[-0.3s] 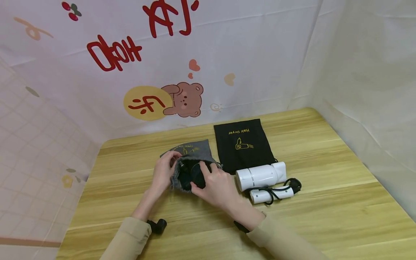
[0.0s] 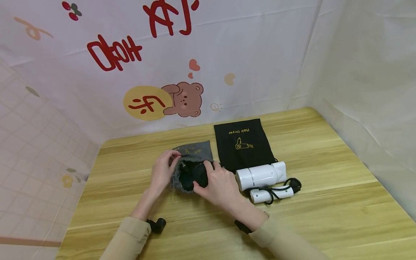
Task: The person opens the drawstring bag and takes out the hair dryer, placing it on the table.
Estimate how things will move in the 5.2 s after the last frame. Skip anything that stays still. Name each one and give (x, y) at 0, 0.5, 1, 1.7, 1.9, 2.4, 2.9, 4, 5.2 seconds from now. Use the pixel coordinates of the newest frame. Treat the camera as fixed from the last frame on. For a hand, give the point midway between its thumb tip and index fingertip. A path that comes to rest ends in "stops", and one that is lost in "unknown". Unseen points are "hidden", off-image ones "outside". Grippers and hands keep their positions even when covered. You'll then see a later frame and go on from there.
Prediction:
left hand: (181, 158) (184, 163) (182, 171) (179, 165) (177, 162) (175, 156) (175, 158) (176, 153) (172, 157)
right hand: (199, 174) (207, 181) (204, 175) (206, 177) (207, 179) (204, 170) (202, 171) (205, 176) (206, 178)

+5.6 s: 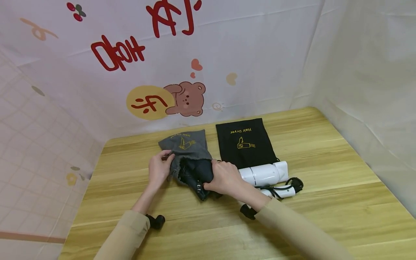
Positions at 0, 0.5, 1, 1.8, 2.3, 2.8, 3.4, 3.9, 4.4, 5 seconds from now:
dark navy hair dryer: (200, 175) (201, 176) (201, 176) (201, 183) (200, 189) stops
left hand: (173, 154) (172, 163) (171, 165) (169, 156) (172, 156) (171, 162) stops
right hand: (208, 175) (208, 175) (208, 175) (208, 180) (205, 186) (204, 184) (202, 185) (201, 182) (201, 180) (202, 179)

